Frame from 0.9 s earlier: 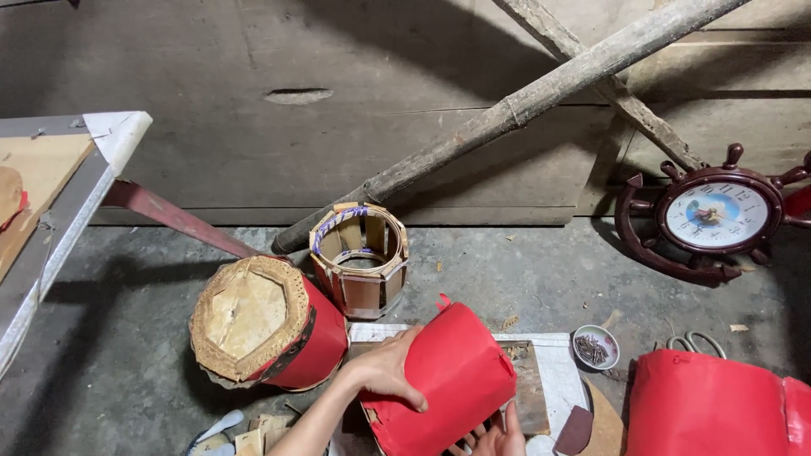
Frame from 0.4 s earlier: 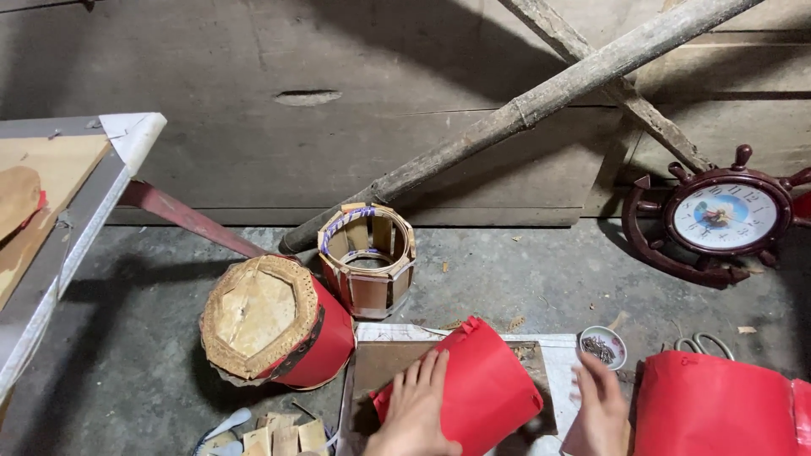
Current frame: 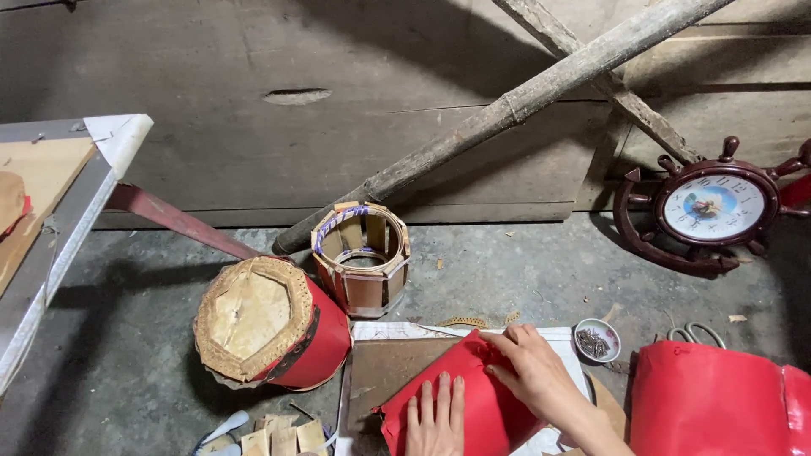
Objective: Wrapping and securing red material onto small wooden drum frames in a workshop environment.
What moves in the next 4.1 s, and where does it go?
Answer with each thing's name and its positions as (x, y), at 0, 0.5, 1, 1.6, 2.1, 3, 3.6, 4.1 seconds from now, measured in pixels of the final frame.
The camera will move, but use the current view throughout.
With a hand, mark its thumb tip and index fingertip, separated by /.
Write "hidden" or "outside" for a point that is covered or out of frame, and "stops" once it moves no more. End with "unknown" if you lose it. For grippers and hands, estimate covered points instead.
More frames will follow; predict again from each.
left hand: (456, 410)/(457, 378) (460, 414)/(462, 384) (464, 415)/(464, 385) (472, 414)/(476, 374) (476, 418)/(485, 384) stops
right hand: (489, 366)/(481, 334) (500, 369)/(505, 367) (502, 380)/(502, 353) (504, 370)/(508, 362) (506, 379)/(518, 368) (519, 377)/(521, 375) stops

